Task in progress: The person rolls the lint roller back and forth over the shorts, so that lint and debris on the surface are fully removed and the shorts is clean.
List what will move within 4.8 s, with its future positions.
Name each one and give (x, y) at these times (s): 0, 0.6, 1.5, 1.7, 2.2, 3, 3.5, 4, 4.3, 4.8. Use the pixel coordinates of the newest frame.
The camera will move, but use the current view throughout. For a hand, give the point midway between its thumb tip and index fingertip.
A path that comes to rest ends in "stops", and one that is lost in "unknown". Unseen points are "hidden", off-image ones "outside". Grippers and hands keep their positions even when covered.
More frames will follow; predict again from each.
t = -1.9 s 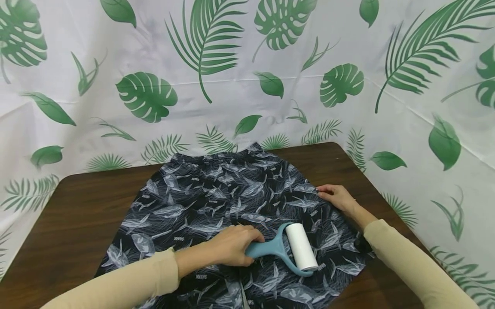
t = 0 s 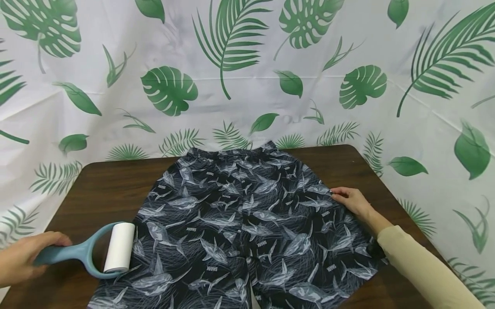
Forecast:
blue lint roller with white roll: (85, 251) (114, 260) (223, 256) (242, 254) (286, 248) (326, 231) (335, 228) (338, 228) (339, 228) (344, 234)
left hand: (61, 258) (94, 265) (206, 260) (225, 258) (269, 250) (311, 237) (321, 235) (326, 236) (329, 238) (334, 243)

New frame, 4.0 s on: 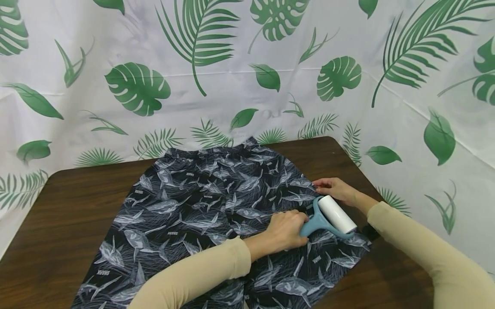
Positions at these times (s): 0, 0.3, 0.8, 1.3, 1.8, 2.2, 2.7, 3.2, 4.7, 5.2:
blue lint roller with white roll: (319, 221) (321, 221) (326, 227) (332, 236) (321, 263) (283, 279) (243, 290) (203, 304) (88, 307) (52, 308)
left hand: (309, 230) (312, 231) (316, 236) (321, 246) (305, 271) (266, 285) (225, 296) outside outside outside

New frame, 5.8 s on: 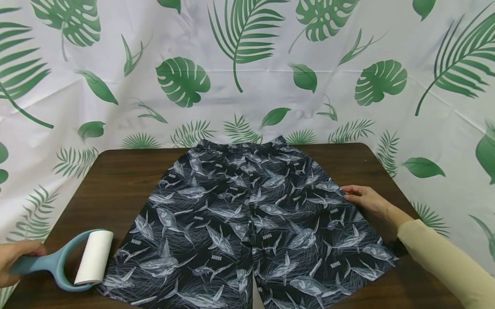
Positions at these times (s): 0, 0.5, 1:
blue lint roller with white roll: (87, 237) (82, 215) (113, 188)

